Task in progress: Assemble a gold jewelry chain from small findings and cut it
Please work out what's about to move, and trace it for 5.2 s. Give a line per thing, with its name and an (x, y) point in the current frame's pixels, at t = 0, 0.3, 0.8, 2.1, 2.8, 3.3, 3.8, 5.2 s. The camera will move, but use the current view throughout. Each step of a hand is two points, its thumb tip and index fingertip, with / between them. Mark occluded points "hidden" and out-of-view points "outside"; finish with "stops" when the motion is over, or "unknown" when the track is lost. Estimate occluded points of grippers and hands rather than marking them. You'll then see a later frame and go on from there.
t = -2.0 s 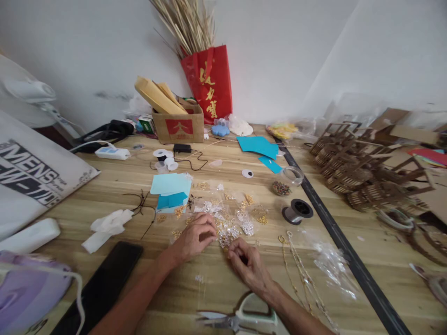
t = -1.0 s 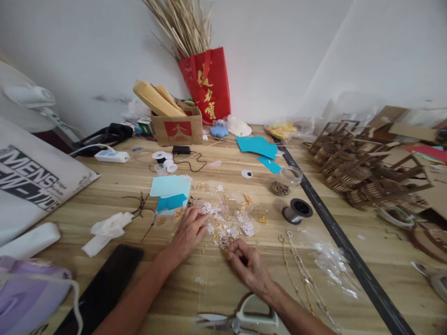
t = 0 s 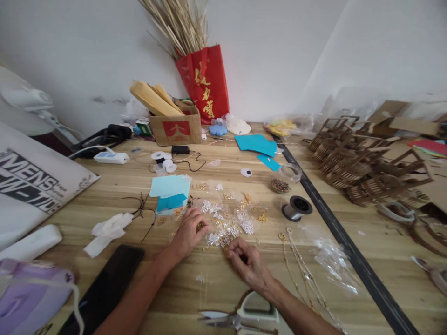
small empty clear plastic bag: (212, 226) (212, 224) (211, 223) (327, 257) (337, 257) (328, 254) stops
left hand: (208, 225)/(206, 228) (209, 224)/(206, 228) (205, 219)/(202, 224) (310, 266)/(321, 273) (325, 264)/(333, 259) (323, 276)/(324, 266) (262, 307)/(270, 312) (219, 251)/(223, 258)

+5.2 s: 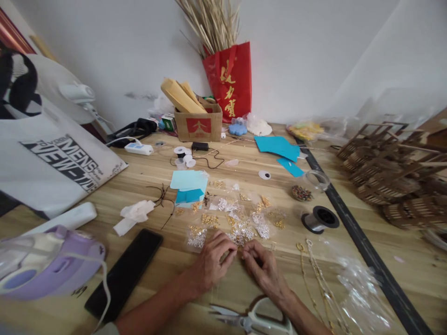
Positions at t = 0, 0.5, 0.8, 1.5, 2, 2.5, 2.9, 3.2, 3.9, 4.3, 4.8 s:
left hand: (235, 249)/(238, 257) (232, 249)/(234, 256) (233, 251)/(236, 258) (234, 249)/(237, 257) (231, 244)/(238, 240) (232, 241)/(240, 225) (233, 235)/(239, 222) stops

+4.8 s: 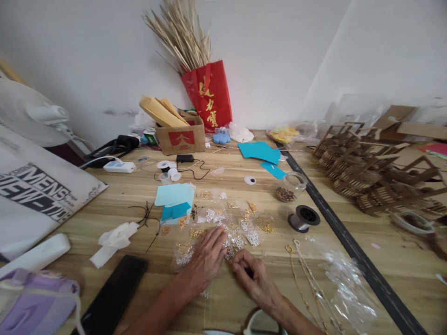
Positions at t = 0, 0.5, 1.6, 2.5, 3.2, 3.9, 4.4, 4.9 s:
left hand: (225, 248)/(230, 234) (225, 248)/(230, 235) (219, 245)/(228, 238) (221, 250)/(228, 242) (225, 251)/(230, 242) (223, 250)/(228, 240) (221, 250)/(225, 246) (223, 254)/(223, 252)
right hand: (233, 263)/(236, 272) (233, 264)/(236, 273) (233, 264)/(236, 273) (233, 263)/(236, 272) (233, 264)/(236, 272) (233, 264)/(237, 273) (236, 260)/(239, 269) (243, 249)/(244, 257)

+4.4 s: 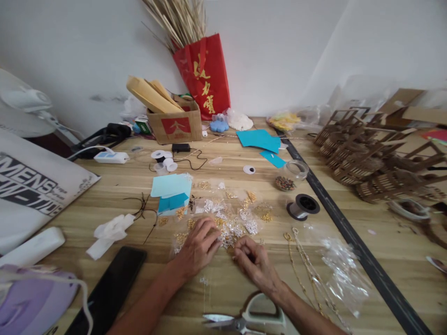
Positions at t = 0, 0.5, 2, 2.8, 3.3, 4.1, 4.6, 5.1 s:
left hand: (220, 240)/(223, 236) (221, 244)/(222, 241) (222, 239)/(223, 243) (222, 236)/(222, 241) (217, 232)/(219, 237) (218, 241)/(229, 241) (222, 249)/(230, 252) (229, 247)/(234, 249)
right hand: (235, 250)/(237, 258) (241, 239)/(242, 247) (239, 241)/(242, 249) (239, 242)/(241, 250) (239, 242)/(241, 250) (239, 242)/(242, 249) (240, 242)/(242, 248) (243, 239)/(245, 246)

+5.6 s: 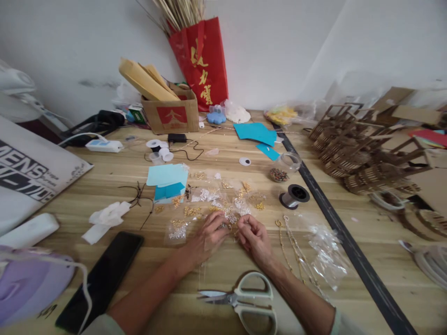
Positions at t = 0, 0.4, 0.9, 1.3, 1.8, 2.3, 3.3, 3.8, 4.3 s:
left hand: (229, 234)/(233, 236) (229, 234)/(231, 236) (228, 233)/(230, 236) (228, 232)/(230, 236) (228, 232)/(230, 235) (228, 232)/(230, 235) (229, 232)/(230, 236) (226, 225)/(228, 230) (224, 226)/(225, 231)

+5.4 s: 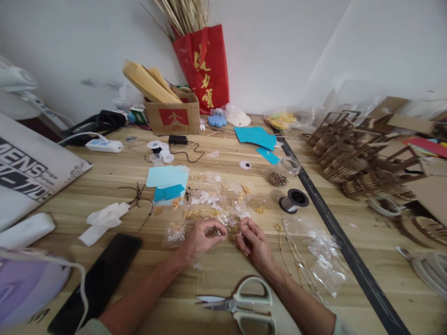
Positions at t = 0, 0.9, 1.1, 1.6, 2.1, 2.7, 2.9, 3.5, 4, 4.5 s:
small gold chain piece: (235, 234) (233, 239) (231, 238) stops
right hand: (241, 224)/(242, 231) (239, 226)/(239, 233) (235, 231)/(237, 238) (231, 238)/(232, 246) stops

